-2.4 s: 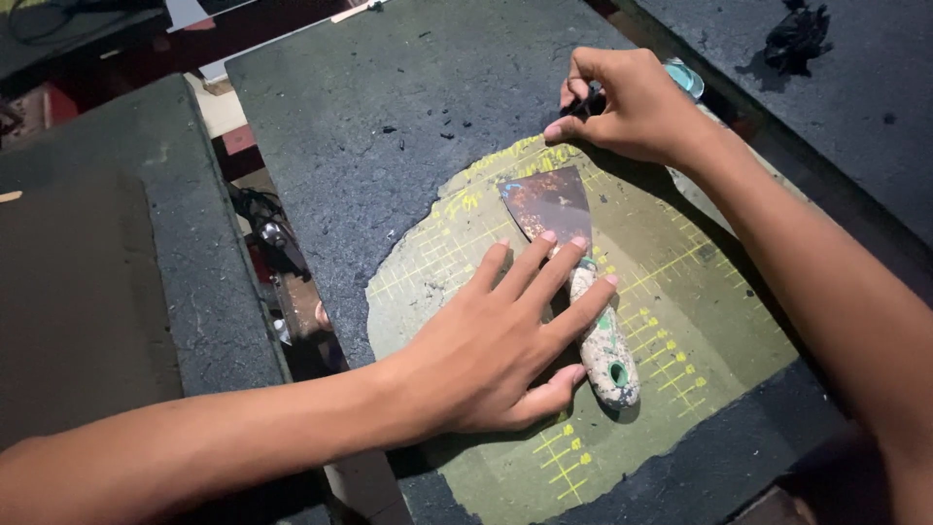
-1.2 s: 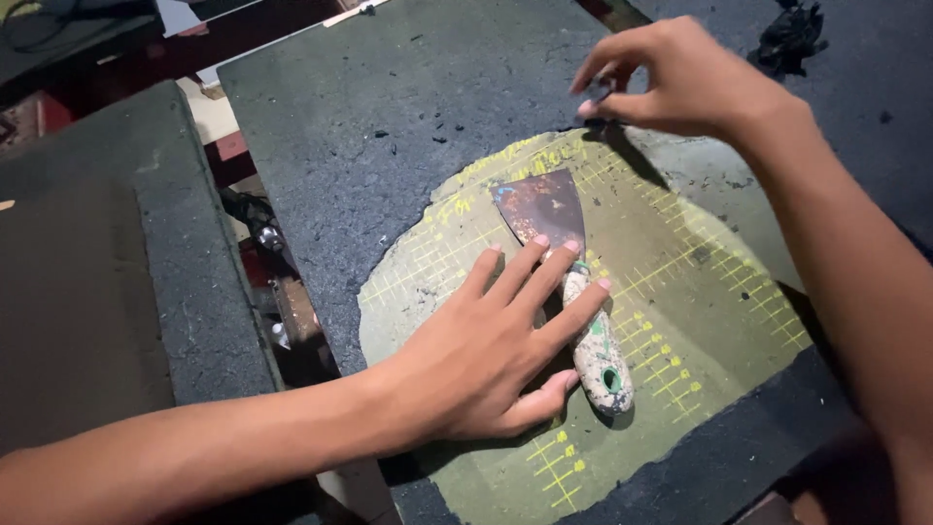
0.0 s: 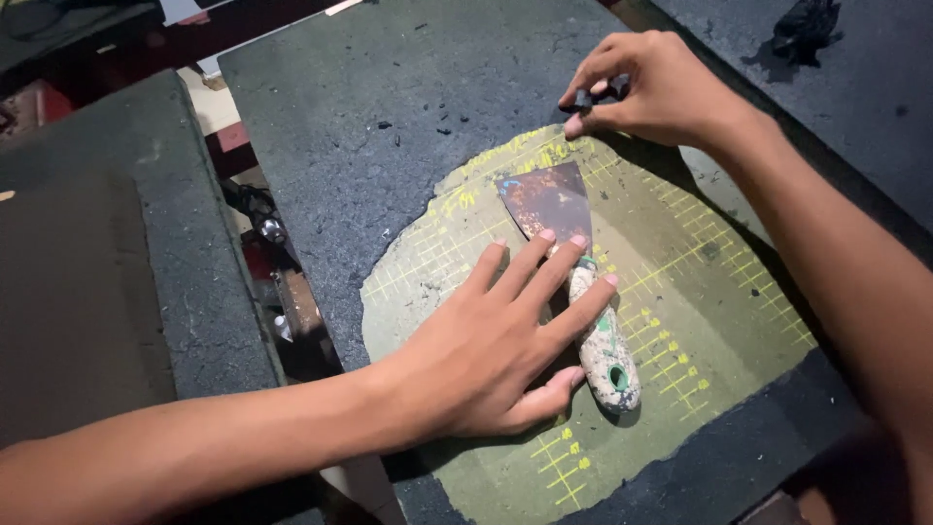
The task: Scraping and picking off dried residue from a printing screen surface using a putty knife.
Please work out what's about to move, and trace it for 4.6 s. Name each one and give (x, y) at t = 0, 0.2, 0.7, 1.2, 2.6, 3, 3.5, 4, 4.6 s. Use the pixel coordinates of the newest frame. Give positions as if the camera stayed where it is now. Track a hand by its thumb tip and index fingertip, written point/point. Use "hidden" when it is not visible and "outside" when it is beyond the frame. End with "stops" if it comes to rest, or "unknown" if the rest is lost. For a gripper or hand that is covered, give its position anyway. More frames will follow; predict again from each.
small wad of peeled black residue: (583, 99) (591, 104) (591, 89) (605, 93) hidden hidden hidden (685, 79) hidden
right hand: (566, 134)/(568, 107) (585, 110)/(575, 113) (595, 97)/(579, 104) (562, 130)/(571, 107) (622, 93)/(613, 87) (588, 122)/(598, 104) (590, 93)/(602, 87) (675, 108)/(675, 74) (658, 118)/(670, 112)

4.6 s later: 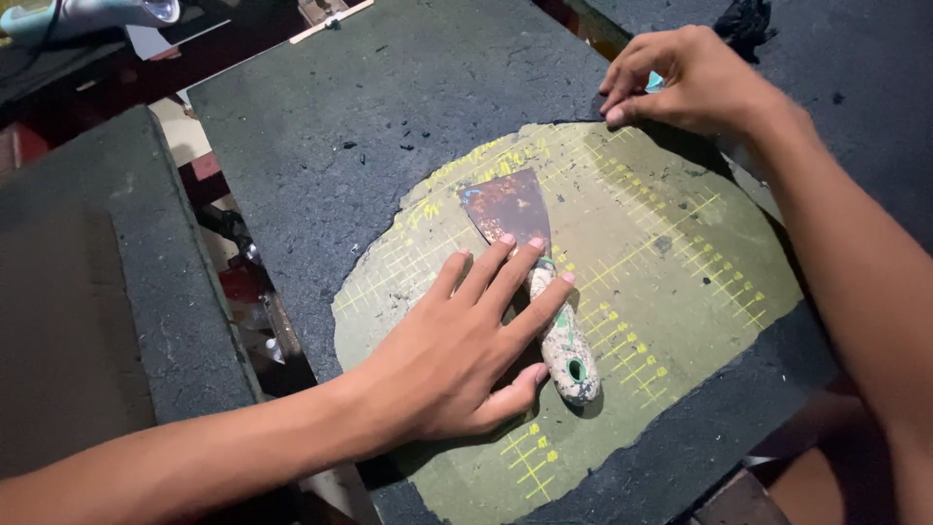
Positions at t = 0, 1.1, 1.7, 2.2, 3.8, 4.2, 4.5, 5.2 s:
small wad of peeled black residue: hidden hidden hidden (610, 95) hidden hidden hidden (576, 98)
right hand: (609, 121)/(619, 116) (602, 98)/(604, 100) (638, 119)/(619, 74) (626, 89)/(627, 86) (586, 106)/(601, 104) (580, 94)/(601, 103) outside/(601, 24) (592, 96)/(553, 74)

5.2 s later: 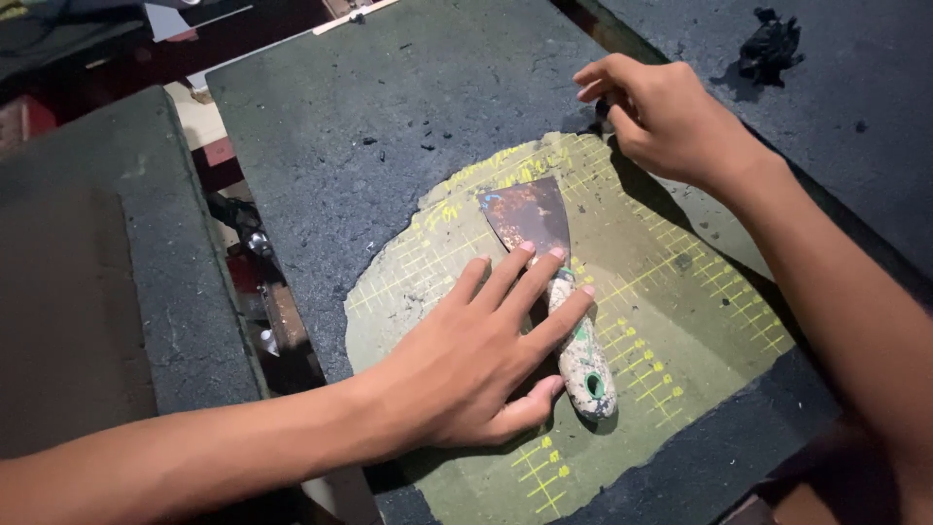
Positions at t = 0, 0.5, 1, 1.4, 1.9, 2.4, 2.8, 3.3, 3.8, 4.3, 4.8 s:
small wad of peeled black residue: (604, 108) hidden hidden hidden hidden hidden hidden hidden hidden outside (773, 14)
right hand: (621, 107)/(582, 82) (581, 98)/(607, 94) (568, 127)/(582, 129) (586, 126)/(607, 131) (604, 94)/(599, 114) (584, 135)/(610, 126) (701, 37)/(682, 39) (790, 32)/(777, 31) outside (806, 19)/outside outside/(807, 8)

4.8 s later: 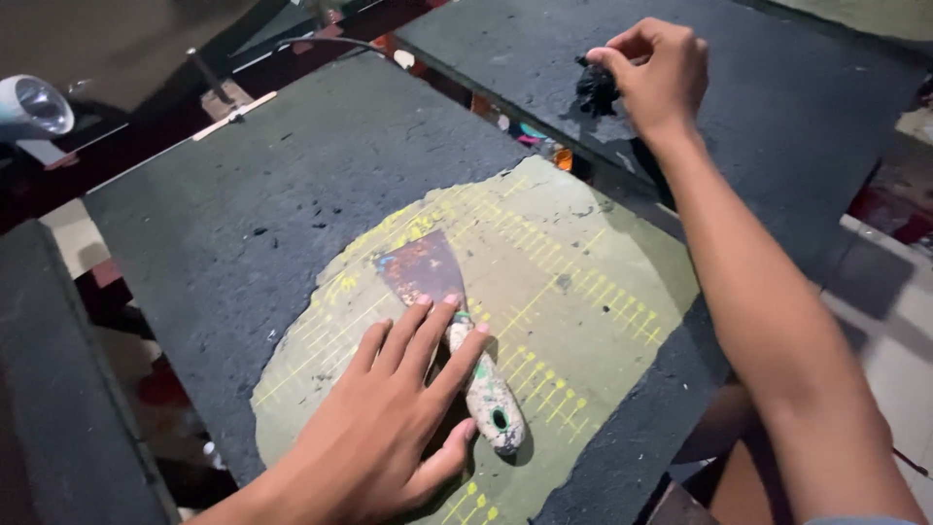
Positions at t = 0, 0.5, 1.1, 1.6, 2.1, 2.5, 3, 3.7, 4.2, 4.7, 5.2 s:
putty knife with a speckled white handle: (458, 327) (458, 327) (458, 327) (458, 327) (458, 327) (458, 327) (455, 330) (483, 221) (474, 246) (416, 231) (398, 232)
left hand: (479, 428)/(490, 329) (477, 433)/(487, 333) (477, 431)/(485, 334) (476, 429)/(484, 334) (474, 430)/(483, 335) (473, 434)/(482, 340) (479, 435)/(482, 327) (470, 460)/(455, 417) (305, 249)/(313, 236) (317, 255)/(317, 251) (326, 254)/(326, 249)
right hand: (589, 45)/(609, 54) (610, 67)/(611, 37) (622, 78)/(597, 15) (605, 82)/(594, 57) (616, 106)/(618, 68) (622, 62)/(618, 71) (451, 144)/(484, 156) (445, 230)/(412, 190) (436, 277)/(410, 240) (407, 248)/(374, 232) (398, 247)/(416, 239)

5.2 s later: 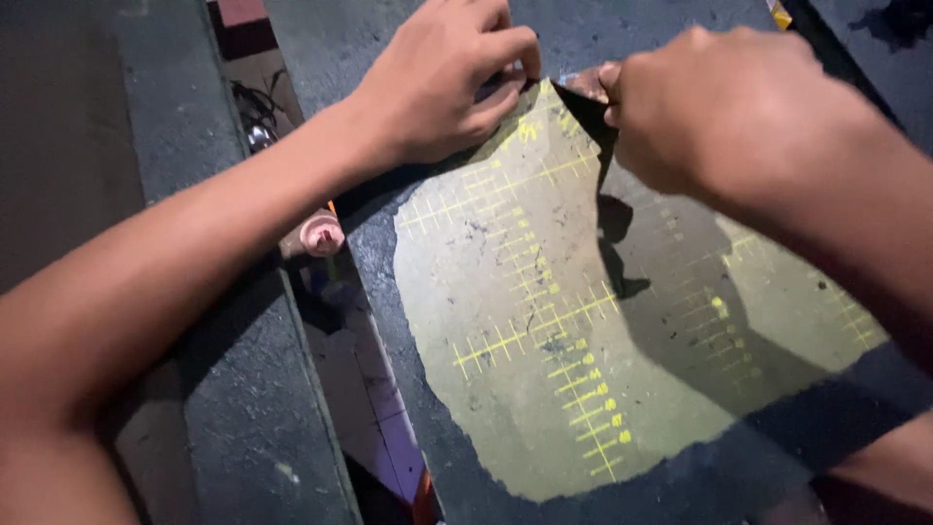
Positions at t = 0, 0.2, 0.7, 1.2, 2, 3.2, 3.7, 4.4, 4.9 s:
putty knife with a speckled white handle: (601, 88) (604, 88) (596, 91) (636, 93) (632, 71) outside outside (746, 117) (803, 117)
left hand: (517, 78)/(522, 71) (519, 82)/(527, 71) (521, 78)/(530, 67) (523, 86)/(531, 70) (522, 87)/(533, 65) (514, 86)/(529, 70) (522, 85)/(535, 69) (523, 82)/(531, 64) (697, 84)/(714, 36)
right hand: (625, 102)/(627, 104) (660, 103)/(622, 107) (662, 115)/(648, 117) (705, 109)/(698, 131) (693, 108)/(701, 116) outside outside (791, 90)/(724, 46) (781, 97)/(751, 56)

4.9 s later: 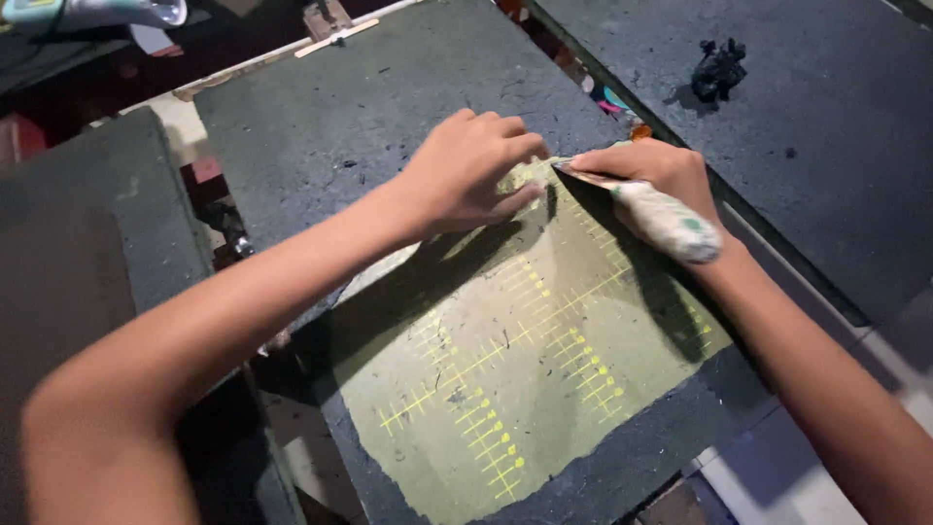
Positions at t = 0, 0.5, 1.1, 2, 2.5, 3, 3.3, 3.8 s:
putty knife with a speckled white handle: (630, 195) (619, 172) (595, 152) (557, 232) (575, 186) (505, 222) (500, 214) (517, 203)
left hand: (535, 192)/(538, 159) (535, 156)/(546, 154) (526, 155)/(536, 155) (516, 185)/(510, 186) (381, 239)/(365, 213) (361, 228)/(353, 221) (374, 237)/(356, 220) (370, 229)/(355, 221)
right hand: (603, 188)/(573, 164) (571, 163)/(582, 167) (591, 176)/(576, 154) (542, 192)/(547, 199) (534, 167)/(511, 157) (500, 208)/(455, 201) (469, 204)/(446, 189) (486, 201)/(460, 182)

